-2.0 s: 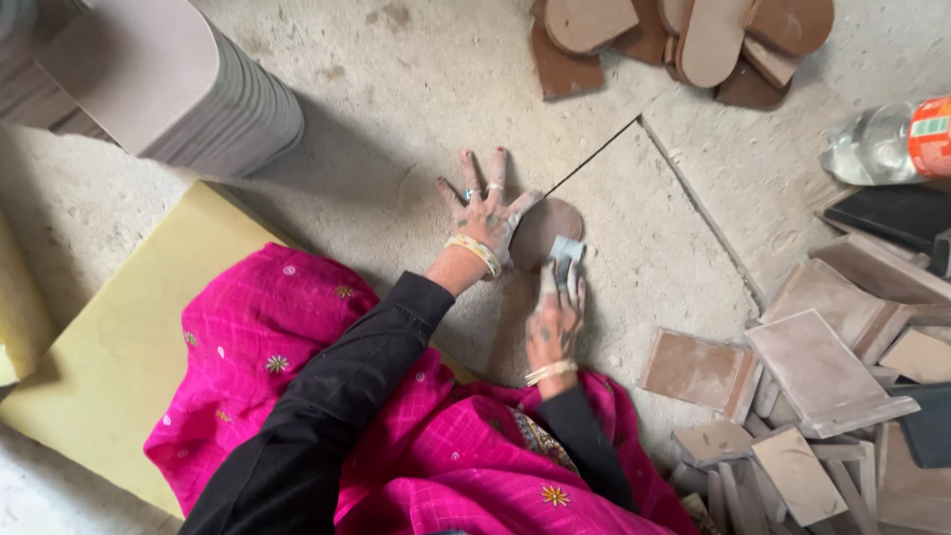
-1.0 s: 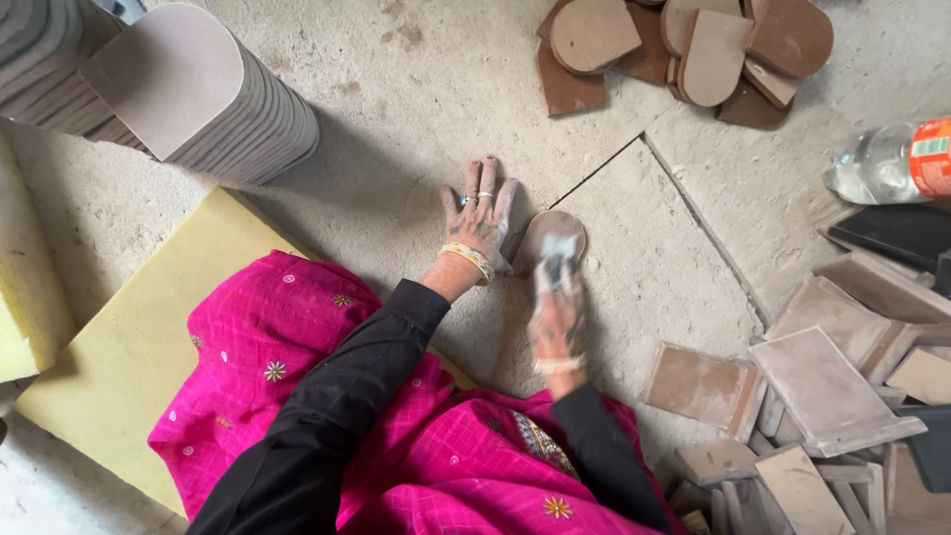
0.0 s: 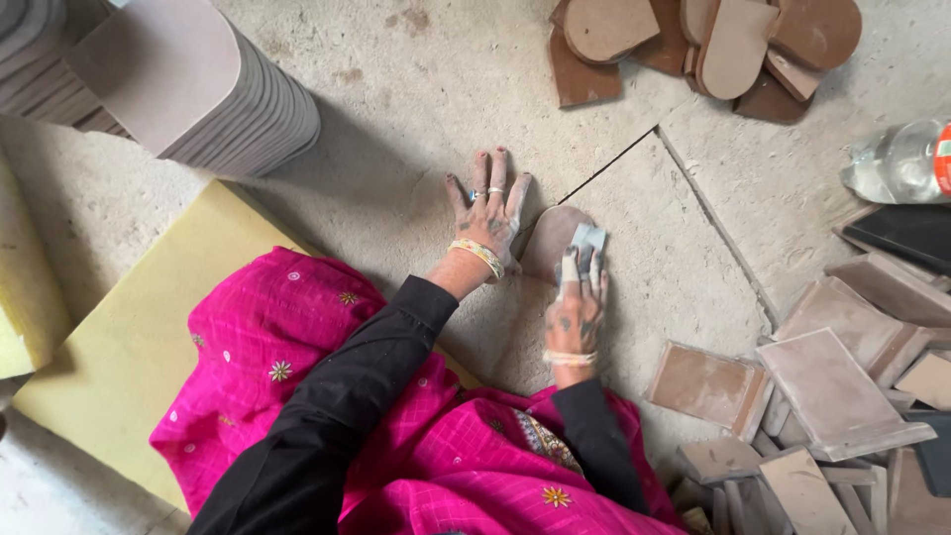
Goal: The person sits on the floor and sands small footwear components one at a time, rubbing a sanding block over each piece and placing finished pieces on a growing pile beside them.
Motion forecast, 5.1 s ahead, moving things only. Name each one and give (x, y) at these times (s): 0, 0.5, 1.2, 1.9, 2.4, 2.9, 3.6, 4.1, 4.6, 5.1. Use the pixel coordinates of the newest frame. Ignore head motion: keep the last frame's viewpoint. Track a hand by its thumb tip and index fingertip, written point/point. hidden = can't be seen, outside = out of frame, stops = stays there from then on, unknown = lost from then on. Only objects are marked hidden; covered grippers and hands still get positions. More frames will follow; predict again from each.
small blue-grey sanding block: (588, 241) (558, 236) (564, 228) (591, 242) (591, 223) (561, 255) (564, 245) (563, 196) (560, 231) (604, 220)
brown arch-shaped heel piece: (556, 244) (562, 238) (564, 244) (558, 245) (559, 242) (573, 243) (553, 237) (538, 238) (572, 255) (561, 257)
left hand: (515, 269)/(520, 175) (508, 245)/(525, 164) (513, 244)/(534, 174) (516, 276)/(534, 193) (506, 237)/(535, 164) (530, 235)/(588, 191) (515, 250)/(518, 215) (509, 259)/(517, 221) (519, 268)/(520, 249) (534, 282)/(523, 262)
right hand: (571, 276)/(572, 241) (558, 281)/(554, 240) (563, 269)/(555, 229) (566, 280)/(570, 247) (569, 283)/(564, 254) (566, 285)/(557, 260) (559, 286)/(554, 252) (562, 262)/(547, 226) (570, 276)/(569, 248) (578, 287)/(580, 257)

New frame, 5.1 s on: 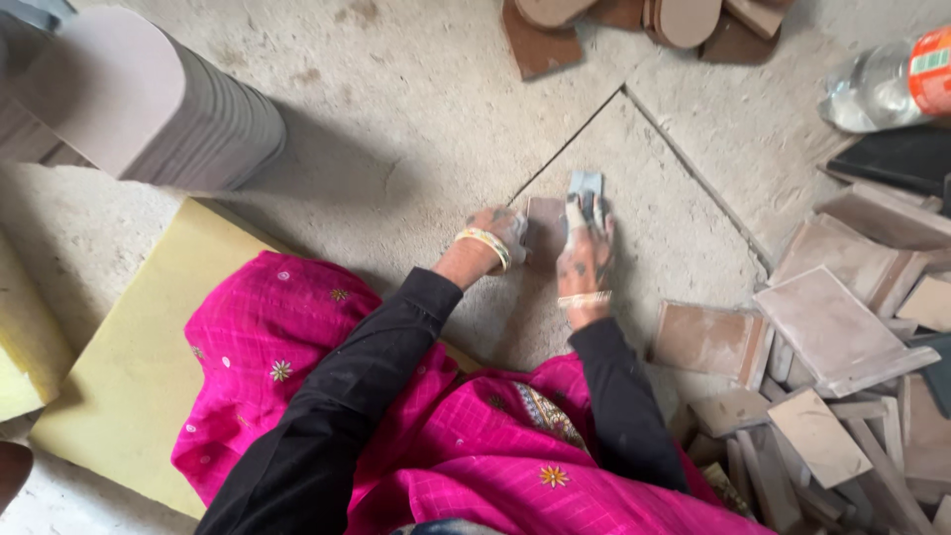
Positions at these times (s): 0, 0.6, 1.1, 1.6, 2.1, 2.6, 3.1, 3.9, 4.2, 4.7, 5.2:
small blue-grey sanding block: (587, 189) (584, 207) (579, 218) (559, 220) (539, 231) (543, 189) (557, 237) (568, 230) (594, 213) (561, 185) (558, 163)
brown arch-shaped heel piece: (550, 232) (551, 234) (548, 228) (553, 230) (570, 227) (570, 227) (562, 227) (569, 215) (573, 211) (536, 211) (528, 210)
left hand: (527, 260)/(514, 242) (522, 254)/(515, 237) (510, 263)/(511, 236) (499, 225)/(500, 197) (496, 140)/(505, 116) (515, 165)/(519, 146) (520, 266)/(527, 226) (544, 237)/(542, 198) (549, 229)/(541, 197) (503, 211)/(515, 170) (496, 214)/(499, 188)
right hand: (570, 259)/(568, 229) (575, 267)/(569, 232) (570, 269)/(565, 236) (544, 286)/(536, 261) (548, 271)/(528, 243) (546, 265)/(528, 239) (565, 279)/(555, 242) (566, 282)/(560, 244) (578, 270)/(581, 228) (559, 249)/(549, 209) (555, 238)/(545, 196)

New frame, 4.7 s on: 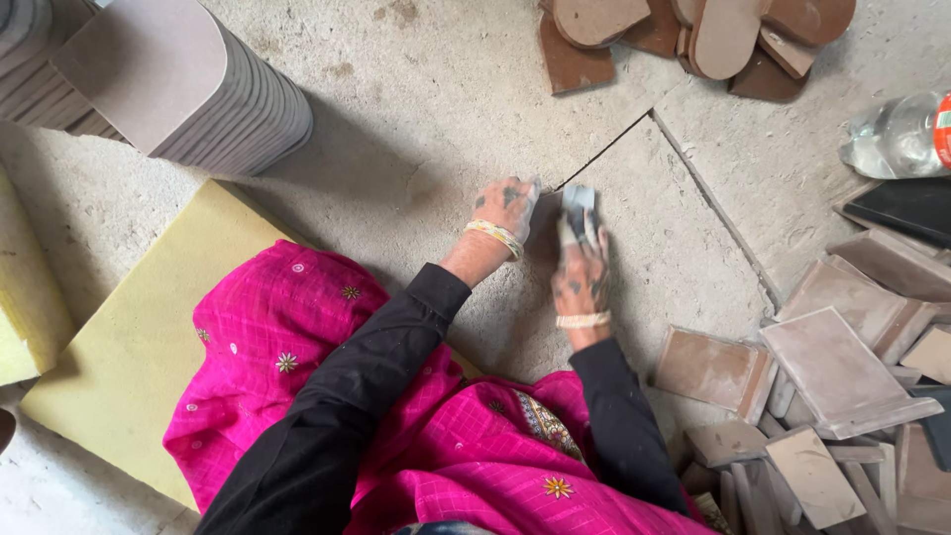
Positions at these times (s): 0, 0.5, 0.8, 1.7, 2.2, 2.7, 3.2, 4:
small blue-grey sanding block: (578, 202) (578, 180) (574, 174) (563, 216) (577, 200) (596, 212) (612, 208) (546, 229)
brown arch-shaped heel piece: (550, 224) (541, 223) (542, 225) (564, 221) (577, 238) (560, 237) (568, 243) (579, 240)
left hand: (517, 222)/(532, 183) (509, 224)/(514, 199) (501, 226)/(507, 207) (504, 230)/(519, 204) (523, 251)/(526, 241) (524, 250)/(526, 241) (530, 253)/(525, 240) (508, 207)/(520, 181)
right hand: (570, 264)/(563, 225) (567, 254)/(561, 212) (564, 249)/(555, 209) (561, 263)/(554, 223) (576, 265)/(571, 220) (585, 265)/(581, 225) (581, 279)/(585, 247) (560, 277)/(548, 251)

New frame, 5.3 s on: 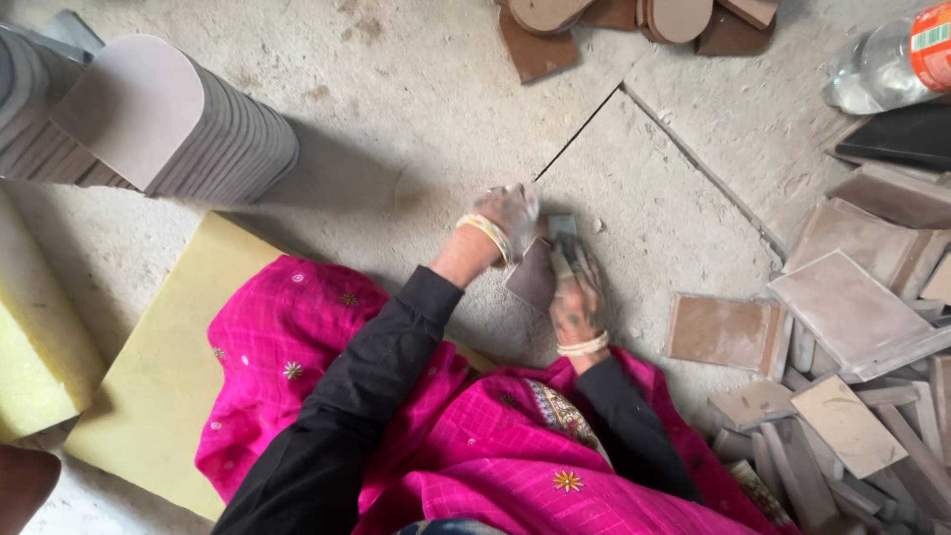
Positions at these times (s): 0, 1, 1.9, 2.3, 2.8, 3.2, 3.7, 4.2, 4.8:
small blue-grey sanding block: (563, 229) (568, 181) (546, 182) (582, 175) (568, 202) (575, 194) (557, 188) (537, 204) (560, 184)
brown arch-shaped heel piece: (536, 272) (544, 214) (541, 221) (549, 211) (563, 207) (553, 212) (558, 212) (564, 207) (551, 214)
left hand: (512, 253)/(526, 202) (505, 240)/(515, 220) (507, 233)/(515, 209) (515, 241)/(521, 223) (510, 251)/(522, 224) (514, 243)/(520, 227) (504, 244)/(509, 230) (504, 247)/(512, 226) (510, 245)/(515, 219)
right hand: (576, 282)/(567, 247) (566, 252)/(556, 213) (565, 235)/(550, 207) (563, 243)/(567, 198) (574, 244)/(569, 211) (581, 250)/(575, 223) (564, 254)/(551, 210) (560, 243)/(537, 219) (573, 232)/(556, 206)

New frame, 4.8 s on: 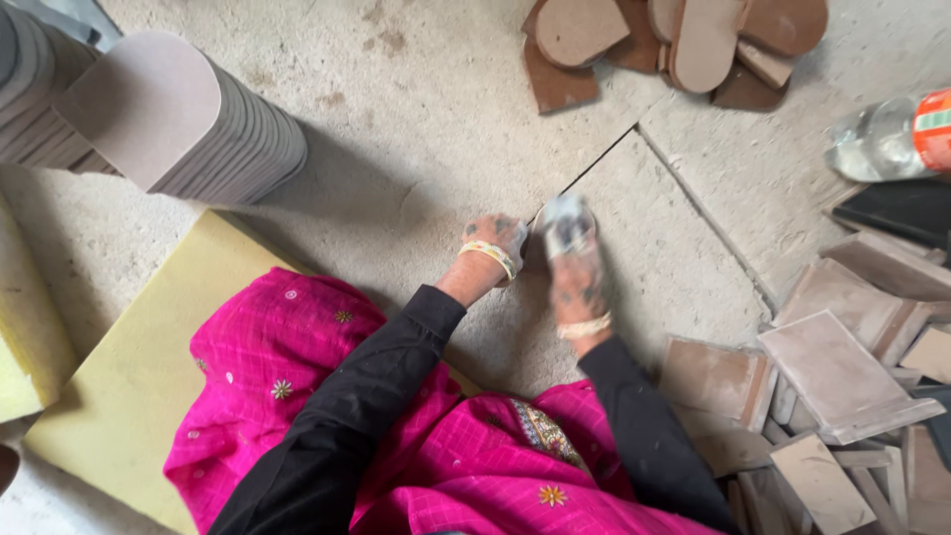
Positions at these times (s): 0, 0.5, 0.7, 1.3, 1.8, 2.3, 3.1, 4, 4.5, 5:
small blue-grey sanding block: (565, 211) (595, 236) (559, 202) (560, 187) (544, 244) (582, 223) (502, 296) (569, 214) (535, 247) (561, 250)
brown arch-shaped heel piece: (551, 238) (561, 234) (564, 236) (555, 238) (555, 238) (552, 234) (553, 258) (535, 254) (548, 247) (545, 250)
left hand: (507, 264)/(515, 238) (509, 267)/(517, 247) (507, 258)/(515, 238) (504, 183)/(492, 177) (498, 196)/(498, 181) (517, 262)/(529, 238) (526, 283)/(582, 246) (484, 252)/(493, 243) (494, 251)/(494, 232) (510, 249)/(511, 231)
right hand: (573, 260)/(558, 232) (571, 282)/(576, 237) (561, 265)/(553, 217) (565, 267)/(549, 236) (568, 272)/(552, 254) (563, 288)/(567, 247) (514, 343)/(505, 321) (557, 288)/(555, 258) (542, 295)/(531, 264) (548, 300)/(545, 266)

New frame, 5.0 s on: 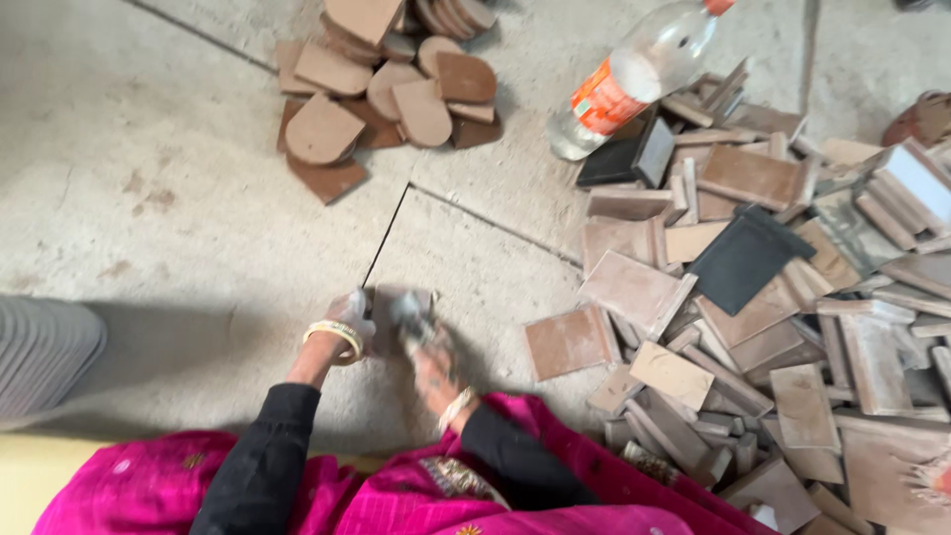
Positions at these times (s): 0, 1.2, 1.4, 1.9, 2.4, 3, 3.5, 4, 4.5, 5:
small blue-grey sanding block: (409, 308) (408, 286) (393, 288) (386, 299) (416, 295) (424, 350) (401, 326) (385, 323) (396, 309) (409, 304)
brown arch-shaped heel piece: (398, 315) (398, 322) (387, 310) (398, 323) (398, 323) (412, 306) (414, 328) (413, 329) (415, 330) (400, 326)
left hand: (370, 330)/(366, 315) (375, 333)/(369, 319) (358, 317)/(360, 296) (215, 252)/(210, 242) (274, 285)/(277, 277) (409, 321)/(412, 273) (377, 289)/(408, 296) (345, 286)/(409, 279) (345, 285)/(416, 280) (346, 287)/(419, 284)
right hand: (420, 355)/(402, 327) (400, 339)/(399, 309) (403, 365)/(394, 341) (410, 343)/(392, 315) (429, 356)/(407, 332) (436, 391)/(425, 377) (411, 364)/(399, 335) (394, 354)/(382, 325) (405, 355)/(398, 323) (402, 333)/(403, 308)

